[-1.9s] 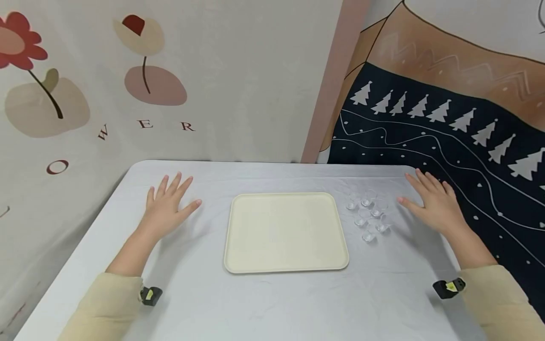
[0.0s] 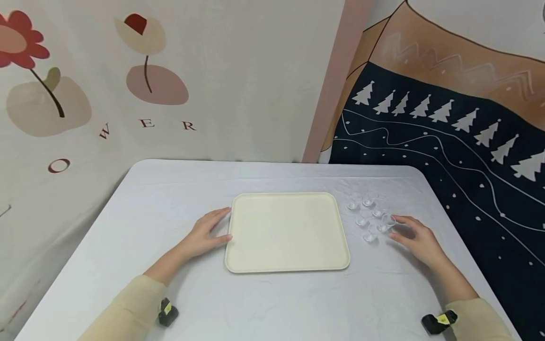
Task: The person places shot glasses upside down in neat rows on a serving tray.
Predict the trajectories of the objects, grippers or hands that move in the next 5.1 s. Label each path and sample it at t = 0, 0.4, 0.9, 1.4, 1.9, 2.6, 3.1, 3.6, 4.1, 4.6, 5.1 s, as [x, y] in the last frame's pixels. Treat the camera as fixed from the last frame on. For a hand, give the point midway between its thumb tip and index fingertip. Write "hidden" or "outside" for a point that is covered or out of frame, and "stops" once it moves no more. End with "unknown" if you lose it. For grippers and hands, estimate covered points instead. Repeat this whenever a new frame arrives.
clear shot glass: [387, 224] [387, 224] [386, 224] [386, 225] [387, 224] [392, 221] [393, 219] [385, 216] [369, 215] [345, 215] [324, 215]
right hand: [385, 226] [382, 229] [379, 229] [378, 228] [380, 228] [387, 224] [387, 222] [379, 219] [362, 218] [340, 219] [316, 221]

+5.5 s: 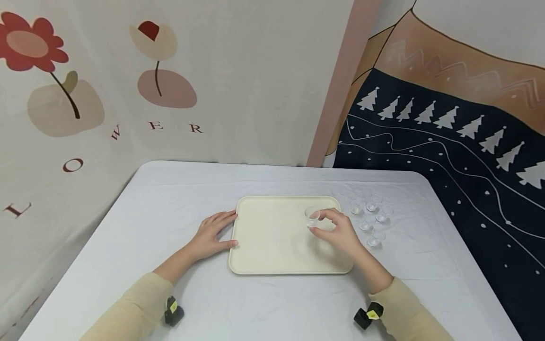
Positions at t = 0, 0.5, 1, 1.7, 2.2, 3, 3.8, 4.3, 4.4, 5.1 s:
clear shot glass: [312, 218] [298, 216] [285, 212] [269, 213] [261, 216] [250, 221] [245, 223] stops
right hand: [304, 224] [290, 223] [280, 217] [265, 212] [254, 212] [240, 215] [233, 219] [239, 217] [242, 218] [283, 218]

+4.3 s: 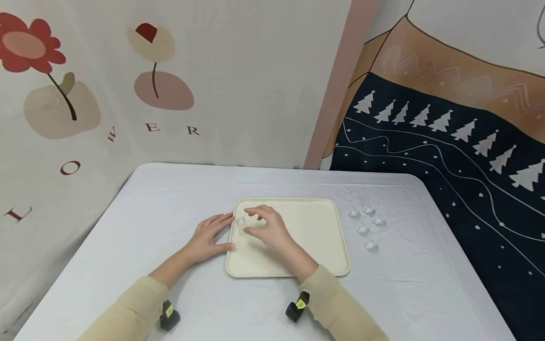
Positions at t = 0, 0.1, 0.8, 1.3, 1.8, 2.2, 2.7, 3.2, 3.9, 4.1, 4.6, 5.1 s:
right hand: [236, 219] [239, 220] [281, 220] [323, 222] [358, 225] [369, 230] [368, 240] [366, 244] [365, 245] [366, 244] [364, 245] [354, 239]

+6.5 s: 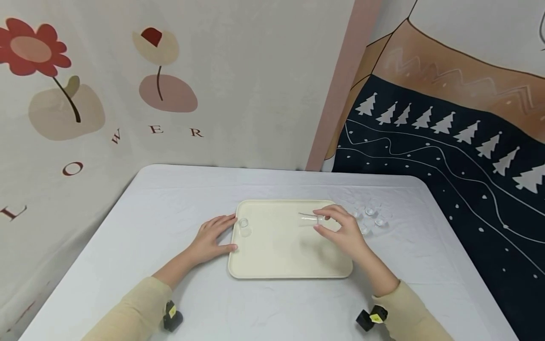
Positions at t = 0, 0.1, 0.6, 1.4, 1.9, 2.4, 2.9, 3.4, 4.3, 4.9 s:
clear shot glass: [311, 220] [306, 220] [286, 222] [267, 226] stops
right hand: [307, 220] [303, 219] [280, 217] [256, 220] [252, 222] [251, 223] [267, 218] [304, 216] [358, 221] [364, 224]

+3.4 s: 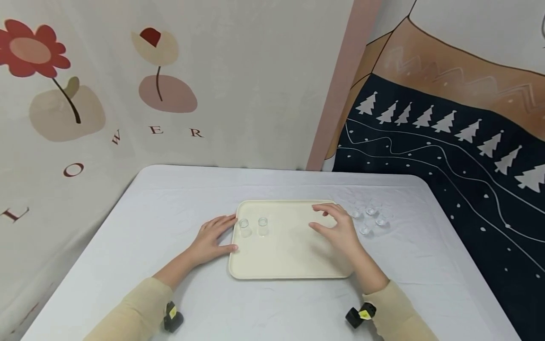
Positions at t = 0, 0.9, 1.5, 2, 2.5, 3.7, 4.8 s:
clear shot glass: [367, 227] [367, 227] [367, 227] [367, 227] [368, 227] [359, 226] [331, 224]
right hand: [304, 216] [359, 220] [365, 224] [362, 229] [359, 231] [353, 231] [327, 227]

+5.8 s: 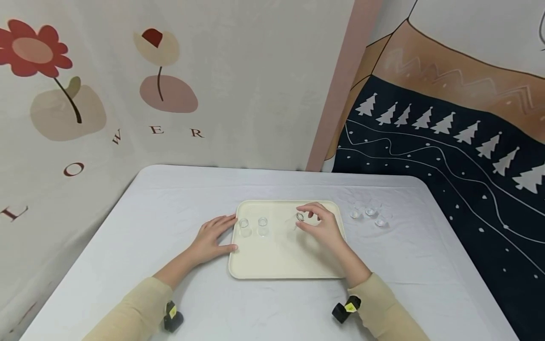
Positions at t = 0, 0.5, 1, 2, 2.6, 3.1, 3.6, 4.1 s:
clear shot glass: [296, 223] [288, 225] [283, 227] stops
right hand: [290, 216] [278, 217] [272, 221] [279, 223] [306, 224] [332, 226] [361, 228] [381, 221]

